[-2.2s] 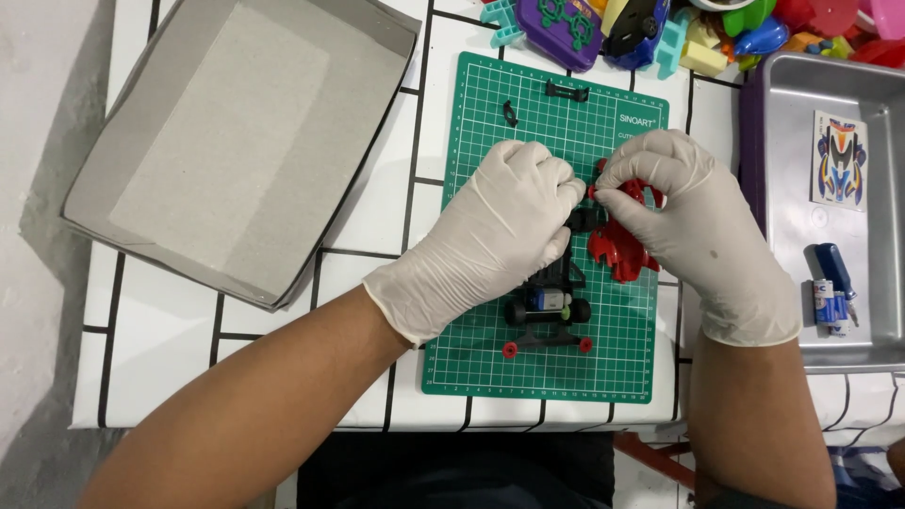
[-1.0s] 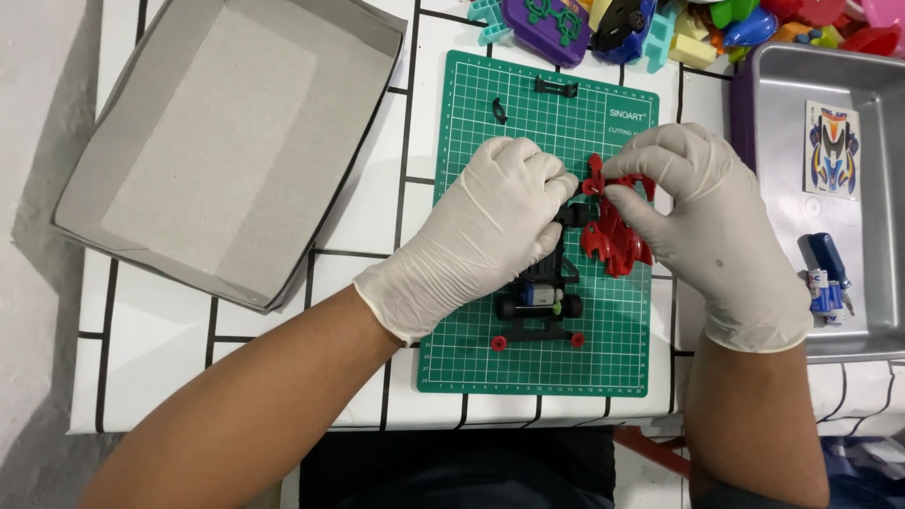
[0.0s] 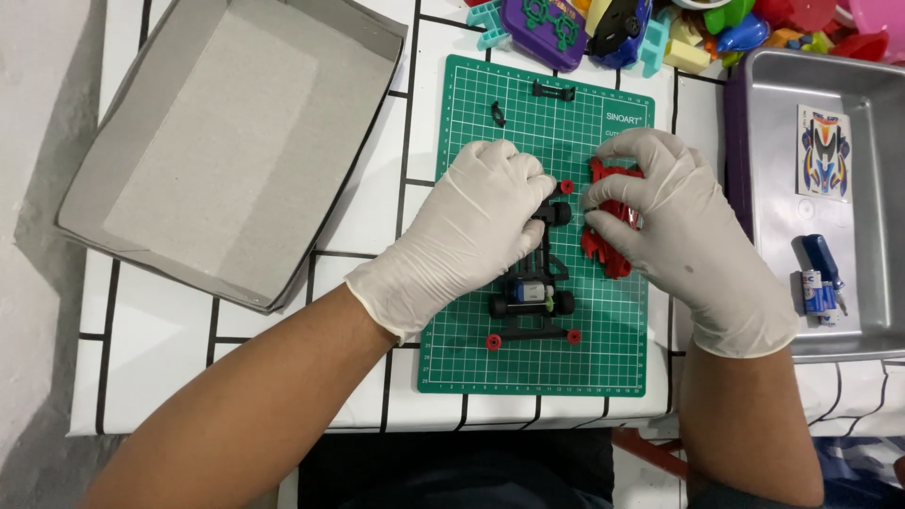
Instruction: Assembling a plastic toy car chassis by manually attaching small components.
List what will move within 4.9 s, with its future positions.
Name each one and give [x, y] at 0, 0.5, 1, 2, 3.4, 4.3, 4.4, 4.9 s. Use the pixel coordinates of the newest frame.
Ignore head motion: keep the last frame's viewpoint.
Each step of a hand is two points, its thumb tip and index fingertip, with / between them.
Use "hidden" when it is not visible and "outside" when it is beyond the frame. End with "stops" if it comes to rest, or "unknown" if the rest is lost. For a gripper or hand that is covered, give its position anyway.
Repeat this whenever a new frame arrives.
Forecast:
right hand: [586, 209]/[591, 204] [574, 227]/[584, 221] [574, 213]/[586, 219] [581, 188]/[584, 193] [577, 188]/[576, 186] [574, 183]/[579, 181] stops

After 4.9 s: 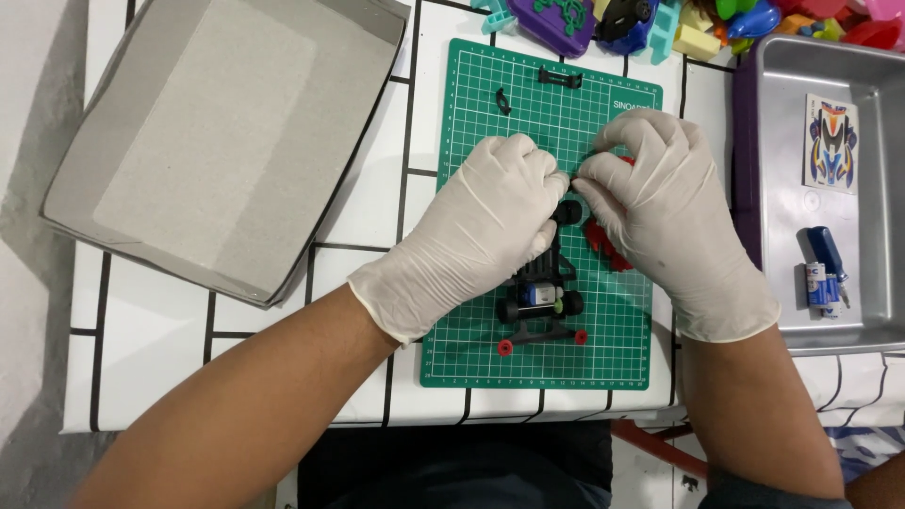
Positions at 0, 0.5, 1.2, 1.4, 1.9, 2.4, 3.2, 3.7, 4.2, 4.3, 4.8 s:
left hand: [553, 220]/[540, 201] [552, 215]/[543, 195] [612, 186]/[591, 170] [622, 192]/[606, 182] [646, 217]/[633, 214] [677, 252]/[625, 264] [572, 241]/[565, 176] [558, 252]/[548, 186] [581, 214]/[573, 167] [595, 198]/[598, 179] [612, 200]/[618, 205]
right hand: [576, 175]/[589, 172] [608, 175]/[606, 174] [560, 199]/[623, 109] [568, 191]/[635, 106] [547, 199]/[568, 133] [562, 166]/[601, 98] [603, 184]/[605, 182] [572, 197]/[581, 182] [608, 183]/[613, 191] [633, 184]/[633, 190] [621, 205]/[619, 198]

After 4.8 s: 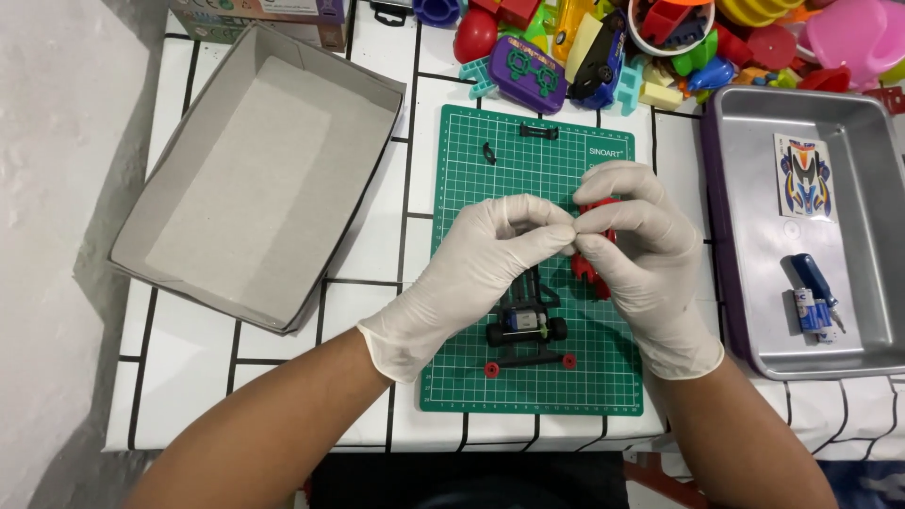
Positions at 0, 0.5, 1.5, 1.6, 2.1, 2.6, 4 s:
left hand: [573, 232]/[578, 236] [568, 230]/[573, 233] [578, 226]/[578, 221] [578, 226]/[579, 220] [578, 231]/[576, 225] [545, 246]/[538, 184] [540, 259]/[521, 238]
right hand: [580, 236]/[578, 230] [571, 241]/[574, 225] [561, 238]/[575, 223] [561, 239]/[577, 223] [556, 236]/[572, 230] [572, 220]/[583, 213] [569, 221]/[572, 222]

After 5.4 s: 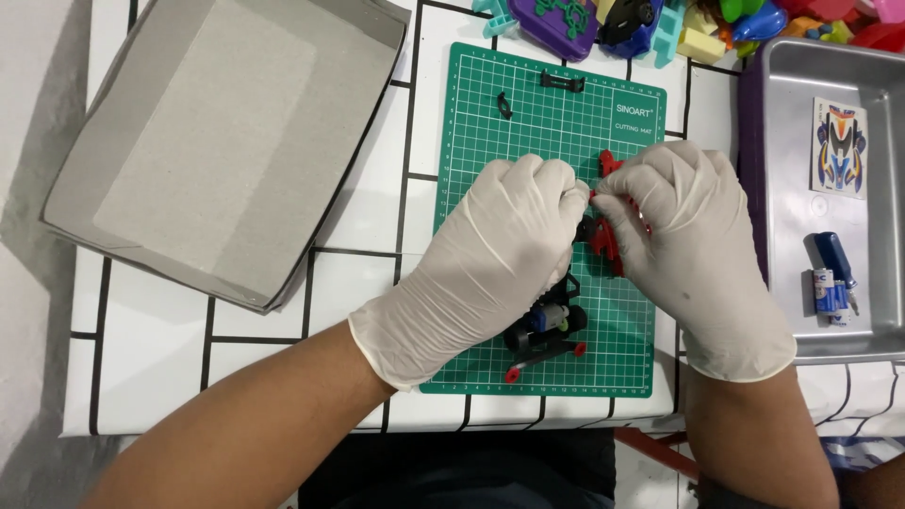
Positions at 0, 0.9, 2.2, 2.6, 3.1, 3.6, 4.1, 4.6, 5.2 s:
black toy car chassis with red rollers: [553, 291] [554, 290] [537, 270] stops
left hand: [550, 201]/[550, 214] [553, 214]/[564, 192] [552, 230]/[569, 183] [552, 166]/[557, 122] [499, 100]/[512, 57] [490, 100]/[510, 64] [606, 209]/[637, 186] [586, 194]/[592, 188] [602, 205]/[605, 189]
right hand: [601, 192]/[609, 193] [605, 196]/[610, 192] [676, 158]/[668, 142] [667, 162]/[667, 147] [506, 256]/[504, 251] [499, 230]/[506, 227] [608, 205]/[590, 204] [625, 197]/[615, 185] [607, 207]/[612, 196]

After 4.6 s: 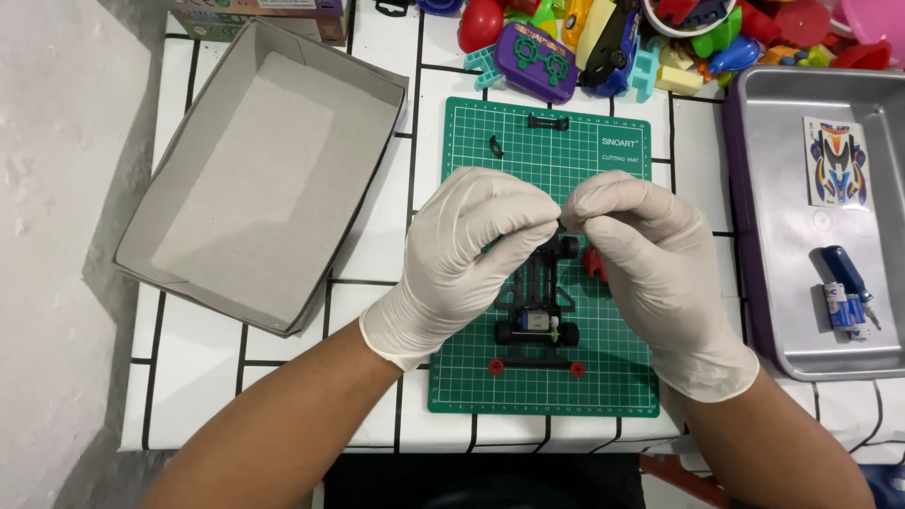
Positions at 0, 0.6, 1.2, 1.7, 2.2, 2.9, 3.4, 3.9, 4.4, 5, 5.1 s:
left hand: [548, 222]/[554, 216] [568, 230]/[569, 217] [568, 236]/[565, 227] [569, 237]/[572, 223] [577, 257]/[566, 246] [570, 238]/[573, 233] [566, 237]/[569, 232] [567, 238]/[571, 229] [567, 233]/[568, 232] [541, 198]/[549, 203] [527, 203]/[531, 186]
right hand: [590, 223]/[581, 213] [578, 233]/[579, 222] [574, 237]/[577, 230] [574, 239]/[578, 229] [575, 257]/[572, 247] [567, 233]/[583, 229] [563, 228]/[579, 227] [573, 222]/[582, 229] [569, 221]/[578, 226] [584, 209]/[591, 222] [582, 206]/[589, 218]

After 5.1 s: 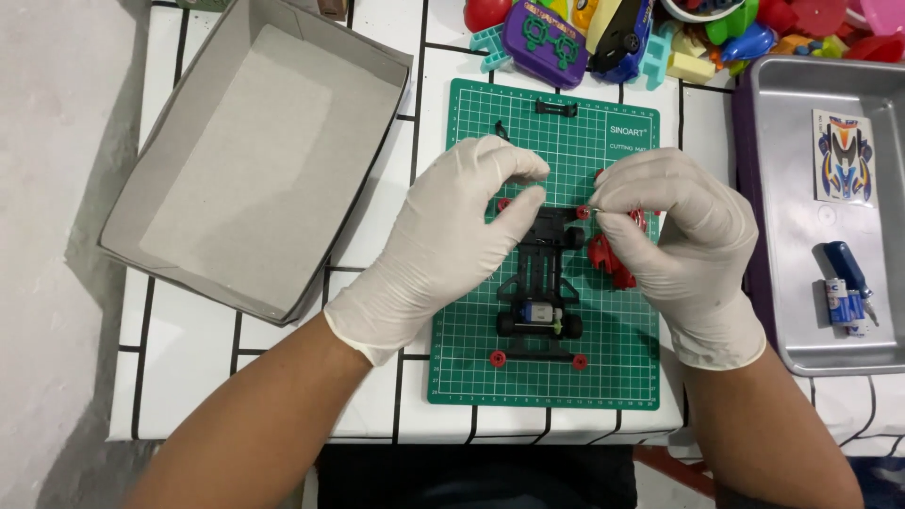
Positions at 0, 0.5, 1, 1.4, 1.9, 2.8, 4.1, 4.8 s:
tiny metal screw: [594, 211] [566, 209] [558, 212] [551, 217] [549, 217] hidden hidden [555, 213]
left hand: [539, 194]/[543, 176] [507, 264]/[509, 197] [524, 251]/[530, 207] [543, 253]/[553, 214] [551, 258]/[562, 223] [549, 262]/[552, 204] [543, 260]/[551, 202] [542, 259]/[548, 203]
right hand: [597, 198]/[605, 210] [567, 206]/[576, 211] [559, 209]/[568, 215] [552, 210]/[558, 214] [552, 210]/[556, 211] [560, 208]/[559, 202] [548, 202]/[557, 207] [564, 216]/[562, 195]

